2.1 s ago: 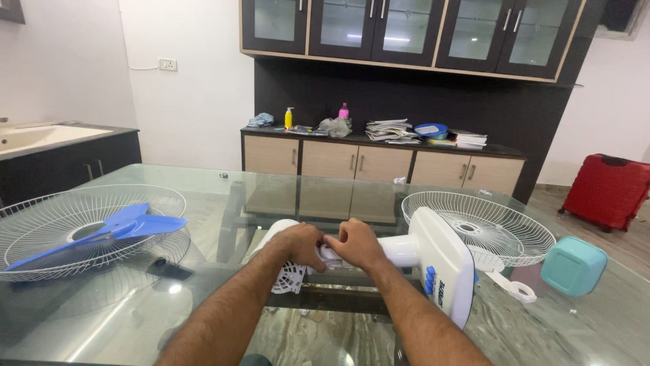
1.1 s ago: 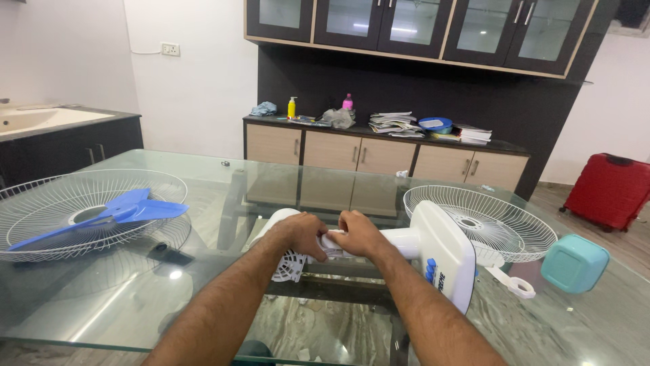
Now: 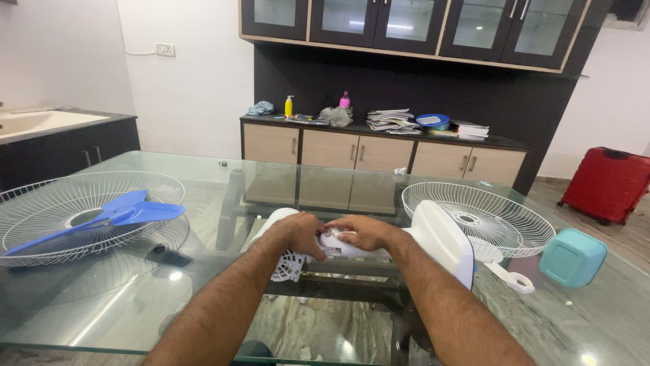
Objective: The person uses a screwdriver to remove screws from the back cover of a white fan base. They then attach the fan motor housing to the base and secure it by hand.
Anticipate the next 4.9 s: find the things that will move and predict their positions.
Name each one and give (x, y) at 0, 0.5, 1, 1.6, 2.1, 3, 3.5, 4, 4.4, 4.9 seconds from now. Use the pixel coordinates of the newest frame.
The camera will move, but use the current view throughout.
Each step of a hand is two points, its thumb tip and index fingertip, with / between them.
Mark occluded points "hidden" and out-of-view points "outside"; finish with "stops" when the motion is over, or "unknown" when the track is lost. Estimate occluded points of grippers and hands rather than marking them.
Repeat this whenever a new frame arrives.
left hand: (320, 262)/(322, 237) (320, 263)/(324, 239) (320, 260)/(323, 242) (320, 262)/(320, 243) (318, 261)/(321, 239) (319, 262)/(322, 240) (320, 262)/(318, 242) (320, 266)/(317, 246) (319, 246)/(316, 232) (293, 236)/(289, 214)
right hand: (340, 237)/(330, 227) (340, 239)/(329, 229) (337, 237)/(337, 229) (329, 236)/(344, 235) (329, 235)/(342, 229) (328, 237)/(340, 230) (334, 236)/(332, 231) (335, 238)/(329, 234) (340, 246)/(341, 236) (345, 269)/(343, 235)

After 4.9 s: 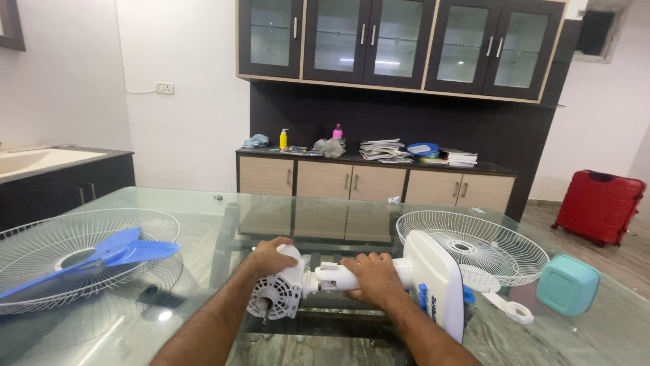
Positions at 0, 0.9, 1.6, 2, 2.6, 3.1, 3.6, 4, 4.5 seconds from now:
left hand: (293, 263)/(289, 241) (281, 321)/(269, 257) (275, 263)/(280, 231) (288, 233)/(286, 224) (299, 242)/(280, 224) (303, 277)/(283, 230) (305, 290)/(275, 233) (305, 292)/(269, 250) (304, 292)/(272, 254)
right hand: (346, 297)/(344, 263) (417, 308)/(450, 292) (419, 246)/(446, 229) (413, 240)/(438, 219) (352, 266)/(359, 238) (376, 292)/(367, 254) (361, 289)/(367, 262) (361, 299)/(363, 295) (359, 302)/(363, 304)

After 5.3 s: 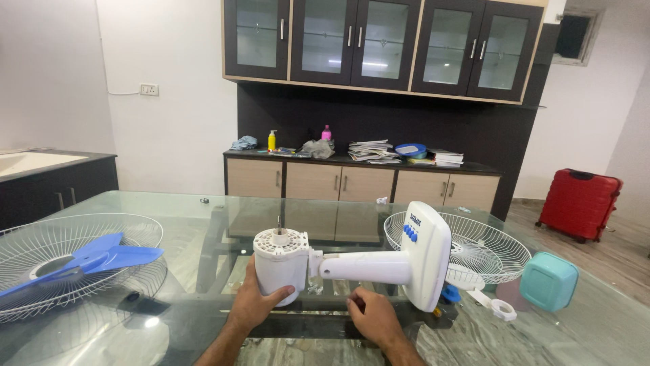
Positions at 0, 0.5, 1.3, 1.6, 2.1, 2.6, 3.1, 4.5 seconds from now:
white fan body with motor housing and base: (362, 267) (360, 266) (366, 264) (368, 262) (368, 261) (367, 265) (377, 270) (381, 273)
left hand: (291, 290)/(257, 251) (290, 288)/(255, 251) (293, 286)/(260, 248) (294, 283)/(262, 245) (288, 215)/(280, 204) (285, 218)/(280, 224) (297, 232)/(291, 234) (321, 263)/(322, 262)
right hand: (349, 302)/(352, 302) (348, 313)/(349, 309) (368, 347)/(364, 340) (366, 343)/(365, 337) (356, 333)/(361, 330) (357, 336)/(361, 333) (329, 279)/(331, 272) (320, 309)/(322, 283)

